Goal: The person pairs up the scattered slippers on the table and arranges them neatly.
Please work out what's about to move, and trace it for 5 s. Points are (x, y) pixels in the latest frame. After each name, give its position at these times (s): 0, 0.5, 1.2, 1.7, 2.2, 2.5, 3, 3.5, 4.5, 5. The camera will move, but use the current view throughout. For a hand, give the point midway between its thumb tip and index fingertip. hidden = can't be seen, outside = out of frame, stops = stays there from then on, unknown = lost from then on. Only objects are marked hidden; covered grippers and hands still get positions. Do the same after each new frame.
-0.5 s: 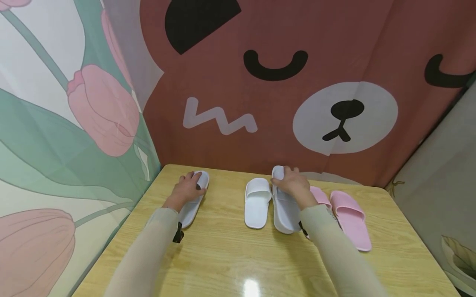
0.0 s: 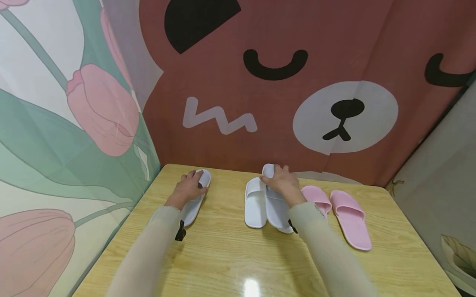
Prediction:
pale lavender slipper: (276, 197) (268, 196) (257, 195) (251, 195) (245, 195) (242, 195) (236, 197) (232, 198) (228, 199) (226, 200)
right hand: (271, 171) (263, 170) (253, 169) (247, 170) (241, 170) (238, 171) (232, 173) (230, 174) (227, 176) (226, 178)

